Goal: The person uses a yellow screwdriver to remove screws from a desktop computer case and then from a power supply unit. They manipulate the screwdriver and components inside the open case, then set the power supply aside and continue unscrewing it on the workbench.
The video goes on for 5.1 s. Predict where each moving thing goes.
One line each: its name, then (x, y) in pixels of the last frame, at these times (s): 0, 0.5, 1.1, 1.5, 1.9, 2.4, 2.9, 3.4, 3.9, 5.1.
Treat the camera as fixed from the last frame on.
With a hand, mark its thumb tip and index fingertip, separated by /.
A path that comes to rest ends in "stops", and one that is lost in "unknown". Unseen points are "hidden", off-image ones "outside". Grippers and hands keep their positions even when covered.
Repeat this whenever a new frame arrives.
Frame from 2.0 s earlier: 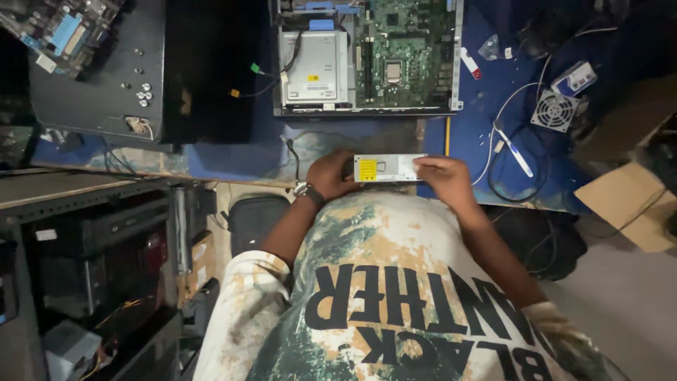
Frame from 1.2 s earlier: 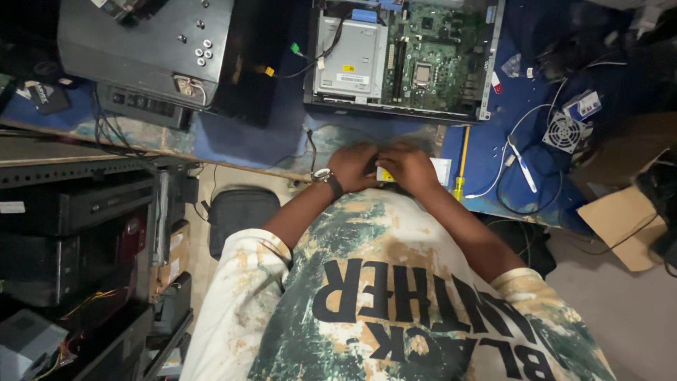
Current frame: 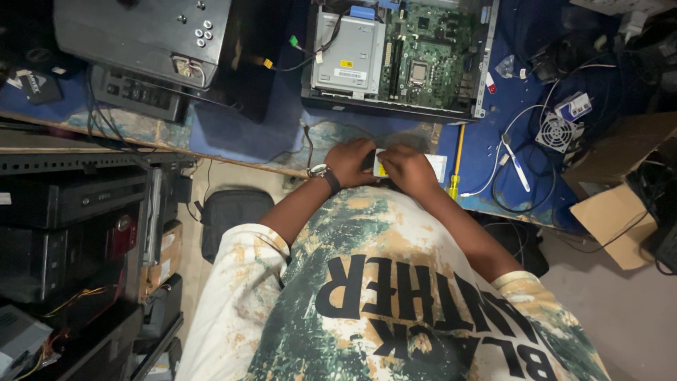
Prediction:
yellow screwdriver: (458, 164) (458, 164) (458, 164) (458, 164) (466, 163) (615, 205) (483, 168) (451, 164) (448, 163) (439, 161)
right hand: (383, 161)/(380, 156) (387, 159)/(384, 152) (399, 155)/(398, 146) (463, 168)/(480, 165) (459, 172)/(471, 178) (625, 197)/(650, 193) (489, 177)/(523, 164) (455, 173)/(481, 159) (451, 172)/(473, 158) (447, 174)/(462, 162)

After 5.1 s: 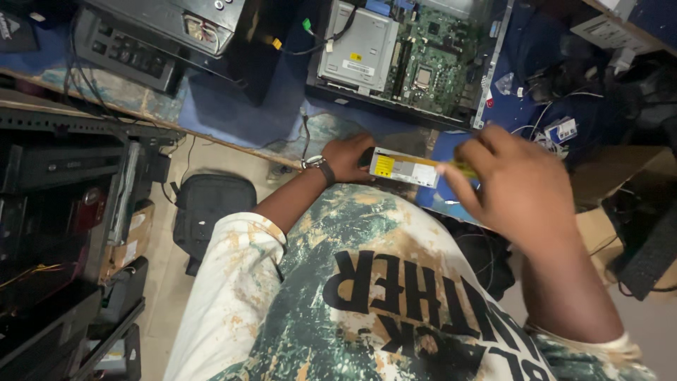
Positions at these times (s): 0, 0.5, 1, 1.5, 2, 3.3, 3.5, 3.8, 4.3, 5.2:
yellow screwdriver: (444, 165) (449, 162) (438, 169) (426, 165) (425, 167) (415, 161) (421, 166) (422, 159) (415, 160) (478, 168)
right hand: (448, 179)/(464, 168) (470, 174)/(477, 155) (458, 182)/(475, 177) (452, 172)/(461, 170) (448, 171)/(465, 177) (448, 177)/(447, 172) (440, 177)/(457, 180) (458, 174)/(460, 167) (452, 176)/(446, 167) (497, 188)/(511, 179)

